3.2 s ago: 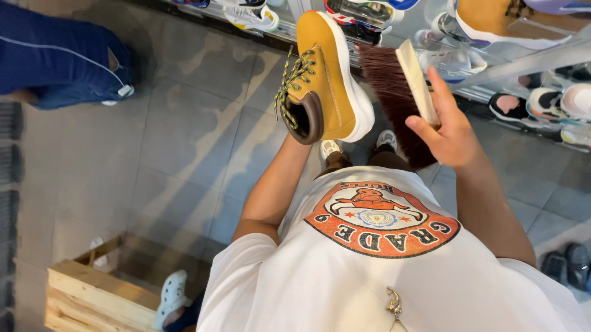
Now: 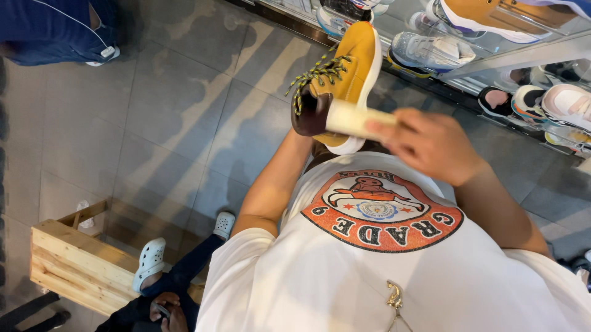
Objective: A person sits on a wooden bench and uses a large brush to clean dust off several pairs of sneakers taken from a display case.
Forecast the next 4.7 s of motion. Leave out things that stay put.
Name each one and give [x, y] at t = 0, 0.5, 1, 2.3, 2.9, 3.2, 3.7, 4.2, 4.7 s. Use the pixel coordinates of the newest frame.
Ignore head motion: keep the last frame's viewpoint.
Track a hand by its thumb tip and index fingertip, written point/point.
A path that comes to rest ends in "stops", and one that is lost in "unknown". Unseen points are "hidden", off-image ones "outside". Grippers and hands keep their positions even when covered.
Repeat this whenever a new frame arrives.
tan boot with red, white and blue sole: [344, 85] [341, 95] [348, 102] [345, 93] [342, 102] [347, 98] [353, 103] [357, 105] [360, 105]
wooden brush with dark bristles: [353, 120] [387, 100] [404, 74] [405, 62] [395, 77] [436, 36] [399, 70] [404, 75] [425, 61]
left hand: [324, 79]/[324, 78] [327, 72]/[339, 66] [331, 77]/[341, 80] [317, 87]/[346, 86] [319, 98]/[337, 75] [325, 108]/[335, 69] [338, 110]/[344, 63] [329, 96]/[353, 65] [330, 79]/[361, 66]
right hand: [390, 145]/[378, 136] [413, 126]/[403, 98] [435, 106]/[424, 76] [425, 100]/[424, 64] [428, 105]/[425, 71] [452, 81]/[452, 45] [428, 112]/[418, 79] [431, 117]/[419, 84] [446, 106]/[438, 69]

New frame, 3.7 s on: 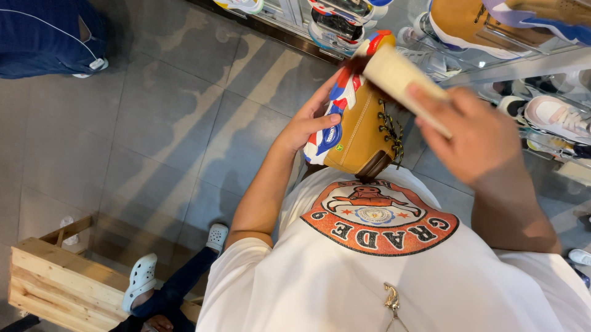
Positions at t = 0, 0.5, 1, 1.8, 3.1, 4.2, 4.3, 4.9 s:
tan boot with red, white and blue sole: [355, 116] [358, 118] [361, 118] [327, 70] [307, 68] [283, 48] [260, 44] [262, 48]
wooden brush with dark bristles: [399, 85] [403, 89] [422, 76] [358, 105] [385, 109] [354, 89] [359, 98] [361, 103]
left hand: [341, 123]/[344, 78] [332, 109]/[352, 80] [332, 93]/[360, 81] [315, 75]/[312, 78] [303, 93]/[270, 74] [284, 79]/[239, 68] [250, 76]/[224, 64] [229, 62]/[244, 73]
right hand: [427, 124]/[417, 93] [430, 129]/[418, 98] [443, 119]/[435, 84] [384, 138]/[371, 119] [412, 142]/[397, 109] [379, 124]/[366, 98] [387, 132]/[372, 108] [380, 132]/[373, 112]

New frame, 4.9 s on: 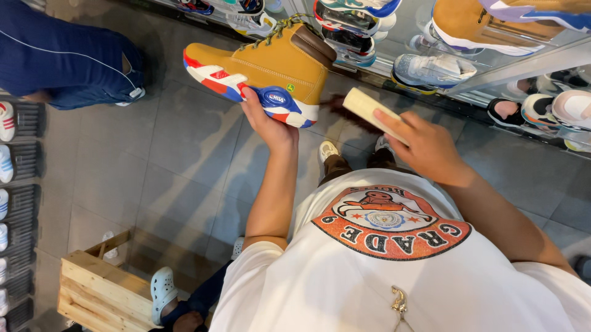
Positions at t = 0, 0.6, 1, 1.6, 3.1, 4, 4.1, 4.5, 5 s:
tan boot with red, white and blue sole: [270, 74] [297, 78] [323, 88] [338, 90] [295, 111] [279, 113] [281, 111] [282, 104] [292, 114]
wooden brush with dark bristles: [368, 114] [389, 95] [427, 77] [433, 79] [434, 133] [383, 135] [363, 143] [278, 171] [335, 73]
left hand: [240, 88]/[255, 96] [257, 83]/[281, 75] [292, 89]/[315, 86] [312, 98]/[353, 102] [272, 107]/[328, 117] [263, 102]/[312, 123] [265, 100]/[301, 109] [254, 99]/[287, 91] [271, 124]/[265, 94]
right hand: [389, 142]/[380, 122] [405, 134]/[408, 109] [432, 113]/[447, 85] [440, 116]/[456, 92] [437, 166]/[468, 150] [387, 170]/[406, 158] [372, 178]/[390, 176] [312, 185]/[286, 181] [354, 111]/[339, 85]

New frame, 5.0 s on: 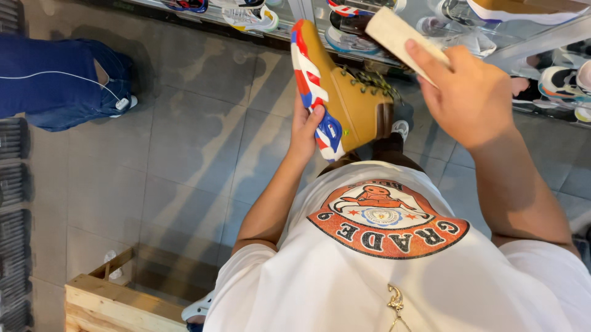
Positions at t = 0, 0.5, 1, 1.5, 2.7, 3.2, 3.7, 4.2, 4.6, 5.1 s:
tan boot with red, white and blue sole: [340, 100] [348, 100] [358, 88] [393, 71] [419, 89] [382, 77] [395, 75] [422, 92] [421, 115] [386, 120]
wooden brush with dark bristles: [403, 46] [420, 66] [433, 98] [455, 118] [548, 70] [447, 128] [451, 125] [512, 142] [514, 67] [517, 25]
left hand: [321, 111]/[306, 81] [338, 119]/[311, 82] [368, 127]/[327, 81] [394, 115]/[364, 78] [425, 130]/[394, 106] [374, 70]/[371, 89] [376, 73]/[391, 89] [406, 89]/[404, 102] [411, 110]/[408, 121] [375, 120]/[374, 129]
right hand: [423, 87]/[410, 58] [437, 99]/[437, 65] [442, 122]/[449, 89] [461, 130]/[486, 105] [545, 104]/[558, 65] [467, 147]/[446, 136] [464, 153]/[458, 131] [516, 147]/[525, 136] [508, 97]/[522, 77] [547, 13]/[545, 0]

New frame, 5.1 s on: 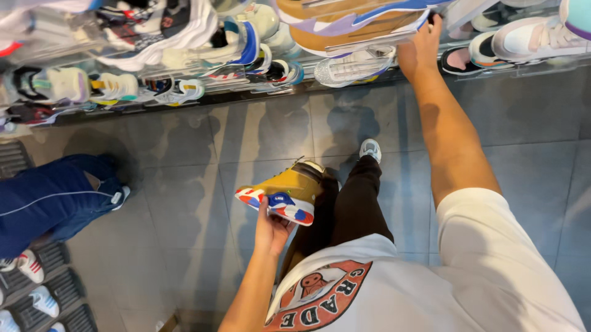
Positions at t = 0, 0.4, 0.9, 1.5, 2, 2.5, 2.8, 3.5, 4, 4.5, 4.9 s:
tan boot with red, white and blue sole: [284, 192] [306, 187] [304, 173] [332, 160] [329, 153] [330, 154] [326, 153] [327, 151] [324, 151] [334, 145] [368, 141]
wooden brush with dark bristles: [374, 53] [365, 65] [362, 64] [357, 46] [360, 72] [359, 54] [357, 83] [357, 74] [363, 86] [406, 131] [425, 130]
left hand: [266, 202]/[279, 202] [288, 194]/[300, 196] [291, 177]/[298, 176] [324, 158]/[325, 155] [321, 154]/[321, 150] [324, 151]/[324, 148] [320, 148]/[321, 145] [324, 144]/[324, 141] [319, 145]/[318, 137] [339, 151]/[332, 141] [343, 132]/[347, 120]
right hand: [396, 33]/[388, 20] [397, 62]/[379, 54] [390, 64]/[378, 51] [392, 47]/[375, 31] [387, 74]/[374, 67] [383, 62]/[379, 49] [380, 86]/[372, 74] [382, 82]/[372, 71] [385, 95]/[378, 83] [395, 151]/[387, 131] [417, 141]/[417, 124]

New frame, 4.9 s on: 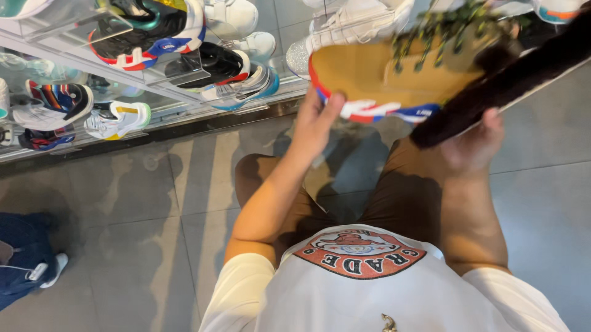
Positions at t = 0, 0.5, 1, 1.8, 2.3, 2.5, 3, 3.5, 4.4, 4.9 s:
tan boot with red, white and blue sole: [406, 74] outside outside outside outside outside outside outside hidden hidden
wooden brush with dark bristles: [503, 88] [486, 6] outside [469, 1] [439, 23] [455, 48] [425, 152] [387, 131] [336, 151] [354, 138]
white glittery sneaker with purple sole: [337, 31] [337, 31] [337, 31] [337, 31] [361, 40] [371, 47] [367, 103] [313, 115] [256, 112] [241, 113]
left hand: [340, 100]/[345, 86] outside/[318, 22] [309, 10]/[292, 26] [296, 53]/[279, 59] [316, 50]/[306, 52] [329, 48]/[318, 53] [323, 96]/[330, 92] [283, 129]/[298, 115] [245, 137]/[230, 124] [209, 151]/[224, 124]
right hand: [491, 112]/[481, 82] outside outside [447, 36]/[438, 9] [430, 48]/[422, 30] [442, 75]/[436, 55] [415, 174]/[412, 152] [385, 165]/[386, 136] [348, 187]/[358, 155] [360, 165]/[369, 135]

